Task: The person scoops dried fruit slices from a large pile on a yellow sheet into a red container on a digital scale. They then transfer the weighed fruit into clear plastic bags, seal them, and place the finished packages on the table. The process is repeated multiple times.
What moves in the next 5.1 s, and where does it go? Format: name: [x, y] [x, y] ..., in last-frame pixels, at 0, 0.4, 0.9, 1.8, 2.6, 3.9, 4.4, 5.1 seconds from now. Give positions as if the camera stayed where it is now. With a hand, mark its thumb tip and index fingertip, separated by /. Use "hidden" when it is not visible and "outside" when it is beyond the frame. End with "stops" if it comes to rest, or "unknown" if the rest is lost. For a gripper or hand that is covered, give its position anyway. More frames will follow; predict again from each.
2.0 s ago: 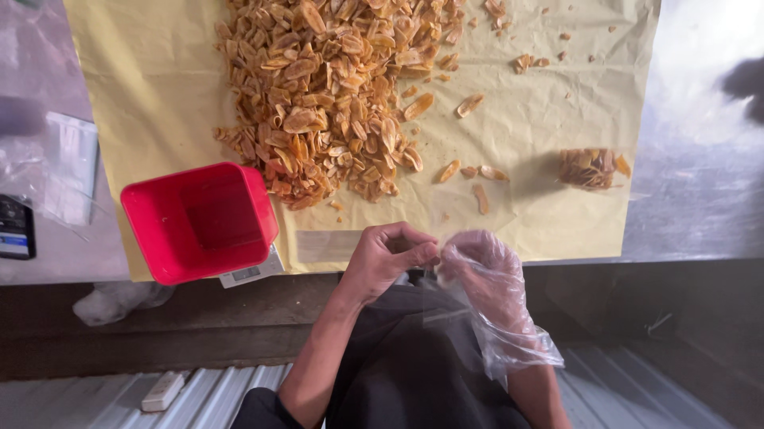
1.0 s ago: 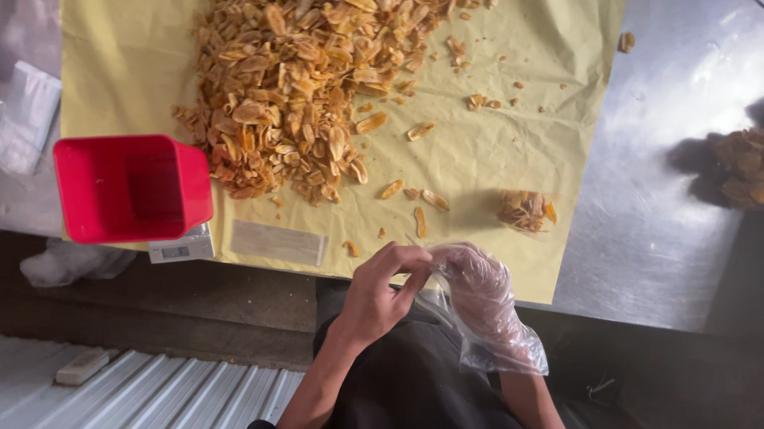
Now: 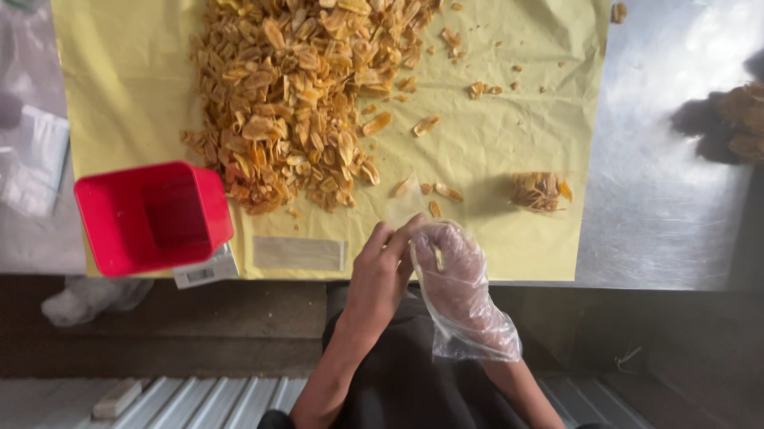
clear plastic bag: [415, 220] [377, 236] [397, 228] [453, 195] [306, 213] [279, 162] [333, 179] [304, 156]
handful of dried fruit slices: hidden hidden hidden hidden hidden [336, 124] [333, 173] hidden
left hand: [410, 257]/[419, 218] [372, 252]/[382, 217] [364, 251]/[368, 230] [416, 262]/[428, 254] [287, 249]/[280, 215] [312, 201]/[292, 163] [349, 201]/[330, 156] [322, 194]/[293, 148]
right hand: [417, 249]/[417, 241] [378, 256]/[378, 232] [388, 229]/[410, 207] [469, 180]/[471, 158] [398, 215]/[391, 217] [360, 113]/[352, 103] [321, 188]/[327, 160] [431, 112]/[445, 115]

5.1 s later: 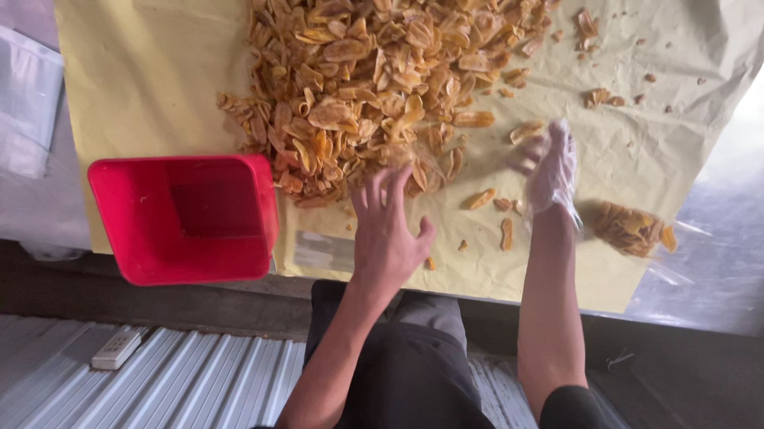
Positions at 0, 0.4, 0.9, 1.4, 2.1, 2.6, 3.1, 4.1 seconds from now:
clear plastic bag: [412, 170] [419, 173] [427, 165] [420, 172] [428, 174] [424, 172] [435, 171] [435, 161]
handful of dried fruit slices: hidden hidden [495, 90] [472, 166] hidden hidden hidden hidden
handful of dried fruit slices: hidden hidden hidden hidden hidden [448, 73] [498, 147] [448, 200]
left hand: [424, 217]/[405, 162] [418, 225]/[400, 172] [427, 207]/[404, 152] [445, 214]/[424, 150] [437, 217]/[409, 154] [434, 222]/[400, 160] [439, 214]/[412, 149] [461, 218]/[431, 147]
right hand: [562, 121]/[559, 117] outside [510, 51]/[503, 54] [468, 163]/[493, 151] [484, 183]/[486, 166] [424, 87]/[468, 49] [476, 160]/[508, 139] [448, 204]/[436, 185]

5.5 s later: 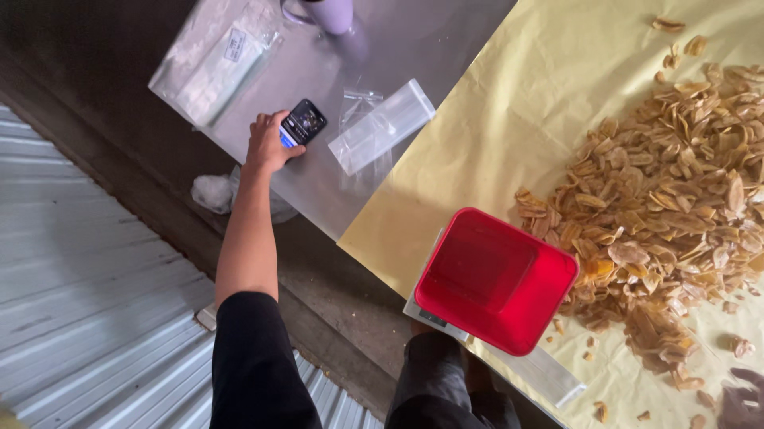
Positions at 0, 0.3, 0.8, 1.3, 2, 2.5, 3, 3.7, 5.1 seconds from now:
clear plastic bag: [660, 336] [660, 336] [660, 336] [660, 336] [660, 336] [649, 346] [651, 330] [674, 363] [647, 370]
left hand: [302, 150]/[285, 109] [302, 152]/[285, 115] [306, 150]/[288, 113] [325, 122]/[291, 84] outside outside [754, 417]/outside outside outside
right hand: [703, 361]/[720, 343] [693, 363]/[700, 345] [693, 376]/[700, 361] [733, 401]/[755, 390] outside outside outside outside outside

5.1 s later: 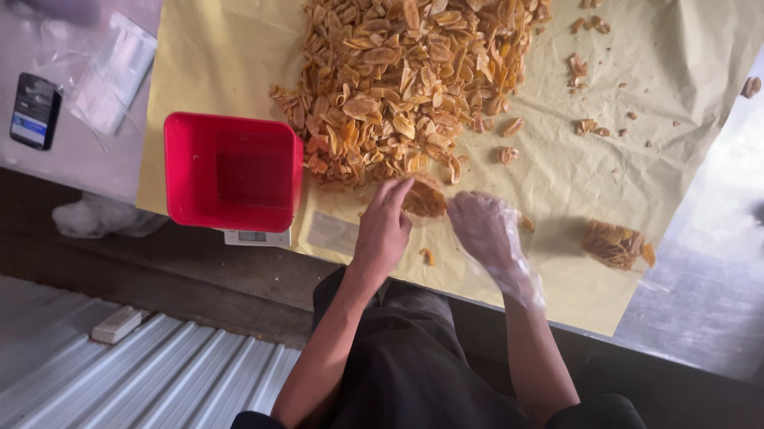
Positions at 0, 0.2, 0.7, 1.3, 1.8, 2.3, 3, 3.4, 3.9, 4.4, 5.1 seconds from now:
clear plastic bag: [424, 198] [440, 219] [446, 225] [507, 210] [556, 206] [568, 208] stops
clear plastic bag: hidden hidden hidden hidden hidden [379, 226] [365, 225] [343, 244] [365, 328] [456, 360] [536, 325]
left hand: [404, 215]/[410, 175] [406, 235]/[419, 194] [427, 237]/[453, 210] [532, 228]/[563, 201] [612, 237]/[632, 219] [435, 219]/[436, 200] [360, 203]/[363, 201] [382, 243]/[388, 221] [373, 286]/[386, 266] [442, 298]/[454, 284] [498, 294]/[484, 288]
right hand: [448, 202]/[459, 213] [462, 224]/[471, 237] [462, 256]/[477, 261] [571, 245]/[569, 254] [693, 293]/[682, 292] [689, 289]/[687, 292] [453, 263]/[460, 258] [394, 246]/[396, 242] [396, 280]/[403, 270] [460, 300]/[468, 291] [525, 296]/[579, 269]

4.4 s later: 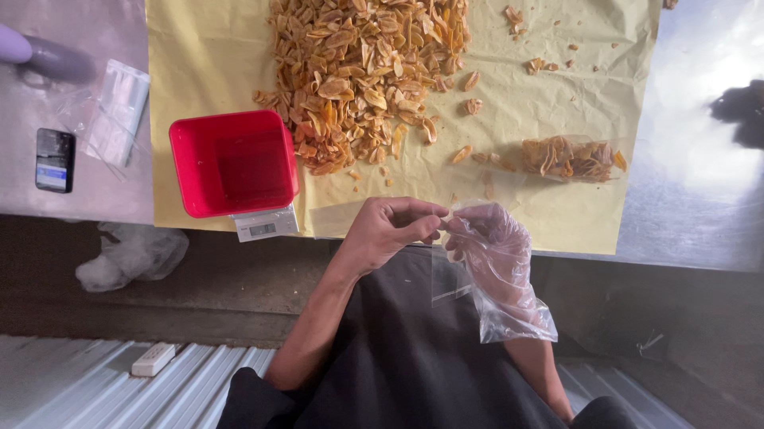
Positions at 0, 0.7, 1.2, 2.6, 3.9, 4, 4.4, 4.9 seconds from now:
clear plastic bag: [454, 256] [517, 217] [569, 246] [574, 184] [549, 184] [555, 175] [541, 158] [524, 132]
left hand: [435, 222]/[444, 213] [484, 213]/[473, 215] [538, 238]/[523, 235] [501, 190]/[505, 175] [509, 206]/[557, 180] [518, 207]/[551, 191] [508, 206]/[526, 198] [495, 202]/[510, 189]
right hand: [452, 224]/[458, 216] [506, 205]/[545, 168] [564, 201]/[534, 194] [537, 209]/[540, 177] [494, 201]/[499, 173] [507, 181]/[518, 148] [492, 165]/[497, 133] [503, 120]/[487, 102]

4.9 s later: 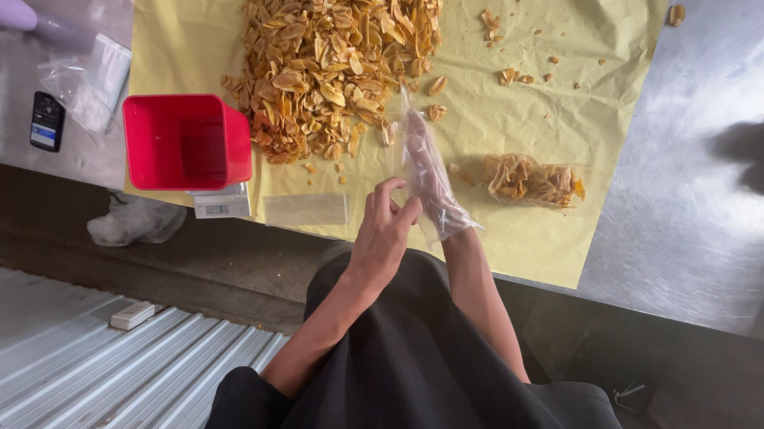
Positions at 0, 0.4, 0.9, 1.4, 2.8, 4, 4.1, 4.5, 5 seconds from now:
clear plastic bag: [420, 155] [434, 152] [409, 175] [360, 166] [322, 131] [325, 136] [322, 128] [306, 122] [307, 121]
handful of dried fruit slices: hidden hidden hidden hidden [388, 80] [309, 92] hidden hidden hidden
left hand: [402, 221]/[414, 210] [407, 220]/[421, 206] [381, 200]/[391, 199] [332, 201]/[338, 169] [323, 145]/[323, 101] [318, 150]/[317, 113] [309, 150]/[314, 113] [291, 150]/[297, 119] [295, 145]/[299, 112]
right hand: [427, 139]/[419, 119] [443, 130]/[441, 109] [388, 184]/[405, 153] [340, 206]/[337, 185] [370, 77]/[392, 68] [316, 134]/[306, 114] [341, 125]/[334, 110] [385, 81]/[411, 82] [352, 96]/[370, 81]

